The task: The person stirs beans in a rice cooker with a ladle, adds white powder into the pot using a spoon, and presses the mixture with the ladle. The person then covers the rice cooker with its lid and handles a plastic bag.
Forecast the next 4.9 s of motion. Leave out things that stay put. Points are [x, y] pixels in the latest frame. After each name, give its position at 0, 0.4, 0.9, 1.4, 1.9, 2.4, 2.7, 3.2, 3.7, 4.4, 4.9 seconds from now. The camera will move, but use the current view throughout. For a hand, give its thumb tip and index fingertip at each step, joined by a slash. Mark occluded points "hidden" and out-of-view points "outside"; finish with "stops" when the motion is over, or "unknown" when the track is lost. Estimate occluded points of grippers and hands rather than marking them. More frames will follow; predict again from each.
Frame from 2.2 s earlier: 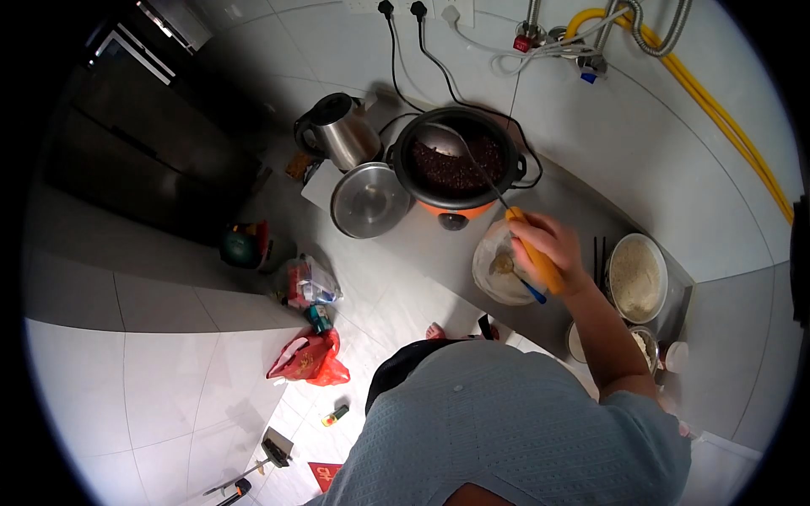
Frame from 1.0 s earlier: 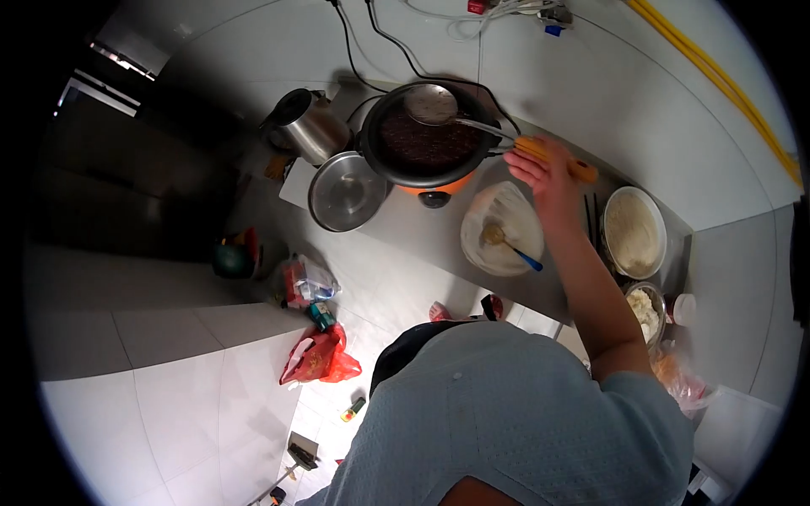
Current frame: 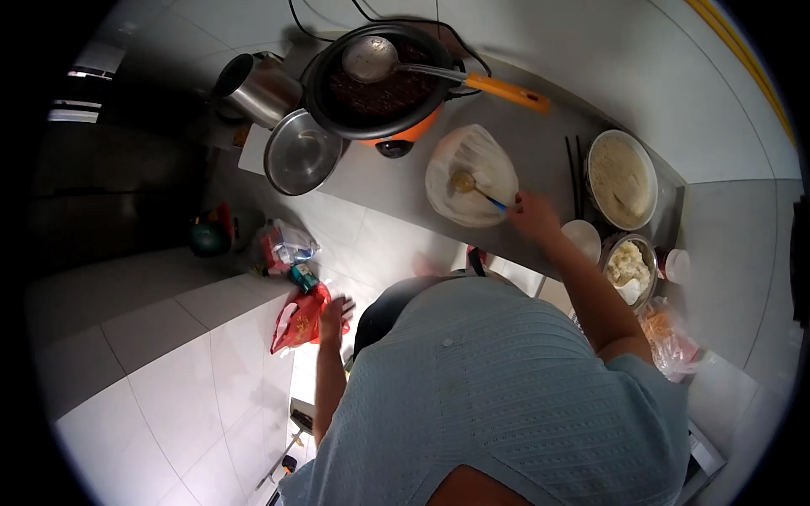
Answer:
small spoon with blue handle: [482, 194] [488, 196] [502, 189] [499, 194] [497, 194] [495, 198] [499, 201] [503, 197] [394, 112] [359, 85] [360, 45]
left hand: [338, 288]/[344, 284] [433, 201]/[435, 205] [453, 210]/[451, 206] [460, 201]/[459, 196] [440, 208]/[437, 210] [354, 279]/[354, 275] [354, 322]/[354, 322] [359, 324]/[358, 323] [364, 335]/[363, 333] [322, 294]/[324, 287] [502, 84]/[514, 91]
right hand: [509, 210]/[519, 203] [505, 215]/[512, 212] [517, 210]/[523, 211] [518, 204]/[516, 211] [523, 205]/[523, 211] [525, 208]/[524, 214] [534, 210]/[533, 216] [554, 203]/[551, 210] [490, 105]/[493, 119] [431, 67]/[437, 76] [438, 25]/[442, 34]

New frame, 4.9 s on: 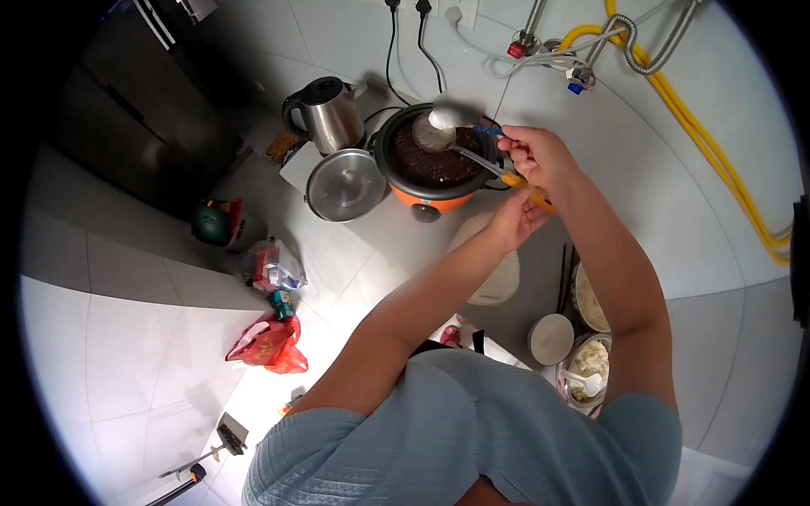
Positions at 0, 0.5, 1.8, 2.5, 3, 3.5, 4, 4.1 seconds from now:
metal ladle with orange handle: [481, 162] [465, 175] [406, 190] [401, 185] stops
small spoon with blue handle: [468, 124] [479, 109] [485, 140] [452, 132] [448, 142] [487, 140] [486, 138] [482, 134]
left hand: [532, 185]/[538, 193] [504, 200]/[509, 204] [421, 252]/[429, 240] unknown
right hand: [507, 128]/[507, 136] [521, 114]/[521, 121] [504, 145]/[504, 147] [470, 132]/[471, 136] [475, 145]/[472, 149] [506, 148]/[503, 152] [502, 143]/[500, 149] [499, 140]/[497, 146]

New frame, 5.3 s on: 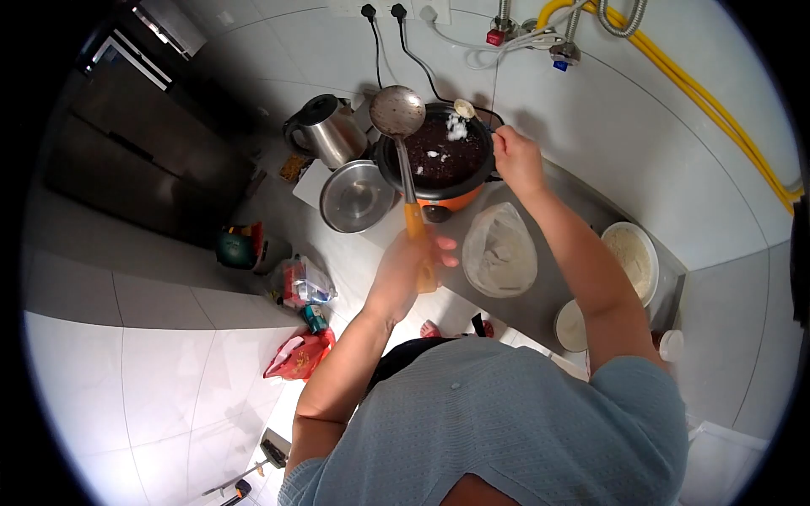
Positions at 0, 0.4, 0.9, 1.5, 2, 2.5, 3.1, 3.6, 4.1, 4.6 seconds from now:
metal ladle with orange handle: [408, 183] [399, 186] [404, 185] [405, 186] [408, 185] [418, 190] [413, 191] [440, 185] [461, 175] [460, 163]
small spoon with blue handle: [478, 120] [461, 124] [474, 127] [496, 142] [529, 254] [509, 264] stops
left hand: [426, 243]/[435, 229] [420, 244]/[428, 230] [421, 245]/[430, 231] [415, 251]/[422, 238] [414, 248]/[414, 235] [417, 253]/[412, 240] [405, 256]/[389, 222] [439, 259]/[409, 207] [344, 305]/[313, 284] [349, 390]/[338, 394]
right hand: [496, 136]/[502, 137] [481, 142]/[486, 143] [492, 142]/[498, 142] [526, 159]/[525, 163] [559, 263]/[555, 269] [528, 272]/[530, 273] [451, 255]/[437, 232] [441, 229]/[426, 211] [468, 199]/[458, 185] [451, 175]/[464, 165]

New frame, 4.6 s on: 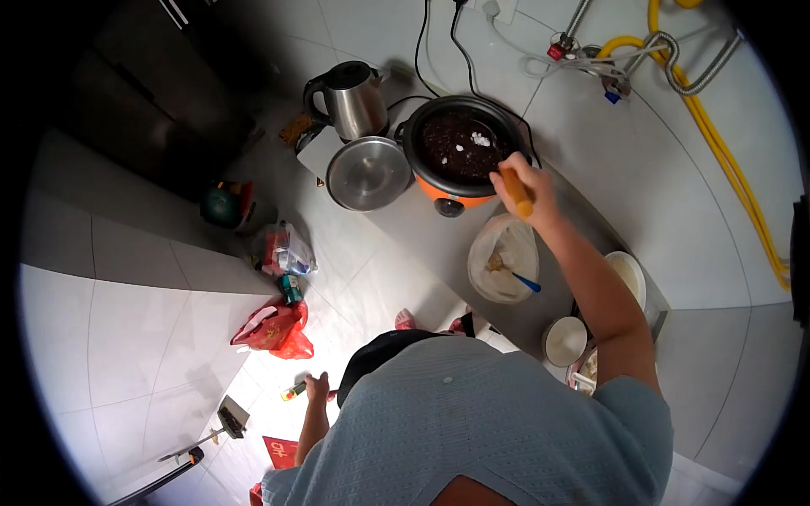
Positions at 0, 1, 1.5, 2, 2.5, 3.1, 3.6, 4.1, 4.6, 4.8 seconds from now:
metal ladle with orange handle: [502, 167] [508, 164] [493, 173] [496, 182] [526, 170] [522, 187] [518, 184] [516, 155] [544, 163] [535, 184]
left hand: [325, 372]/[312, 375] [332, 379]/[328, 385] stops
right hand: [491, 177]/[507, 170] [509, 186]/[513, 176] [494, 202]/[490, 187] [485, 208]/[491, 195] [528, 192]/[532, 177] [526, 215]/[529, 203] [524, 208]/[526, 194] [515, 165]/[518, 154] [562, 187]/[555, 175] [545, 203]/[540, 194]

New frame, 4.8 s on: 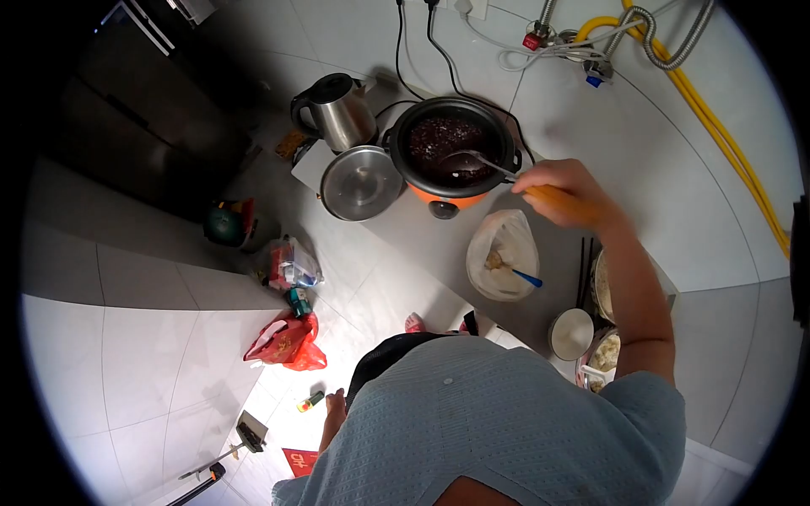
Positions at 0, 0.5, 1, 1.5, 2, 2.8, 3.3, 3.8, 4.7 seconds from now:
metal ladle with orange handle: [518, 180] [495, 177] [514, 146] [507, 154] [518, 143] [531, 137] [520, 138] [500, 175] [508, 187]
right hand: [531, 198]/[523, 189] [505, 205]/[500, 191] [507, 142]/[508, 146] [506, 156]/[510, 155] [522, 128]/[517, 136] [550, 117]/[539, 126] [521, 133]/[517, 133] [503, 201]/[502, 189] [513, 217]/[513, 207]

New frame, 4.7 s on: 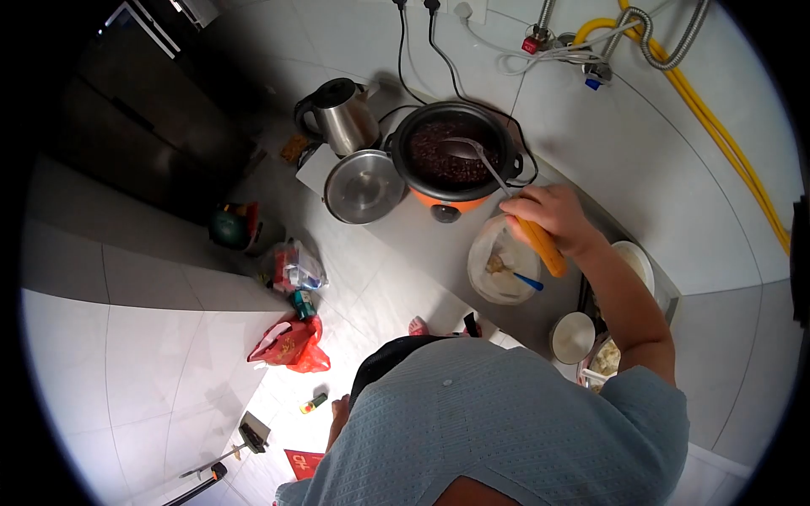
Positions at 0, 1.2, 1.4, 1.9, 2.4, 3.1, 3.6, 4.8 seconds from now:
metal ladle with orange handle: [505, 190] [525, 147] [520, 146] [514, 163] [513, 182] [507, 176] [511, 176] [499, 160]
left hand: [348, 393]/[346, 404] [347, 391]/[345, 402] [351, 393]/[346, 402] [361, 295]/[363, 301] [443, 242]/[444, 232] [441, 227]/[445, 223] [430, 241]/[432, 236] [344, 338]/[347, 339]
right hand: [510, 219]/[510, 210] [553, 132]/[546, 138] [551, 130]/[543, 138] [546, 157]/[537, 160] [548, 202]/[540, 191] [518, 233]/[519, 213] [529, 223]/[529, 206] [525, 157]/[519, 156]

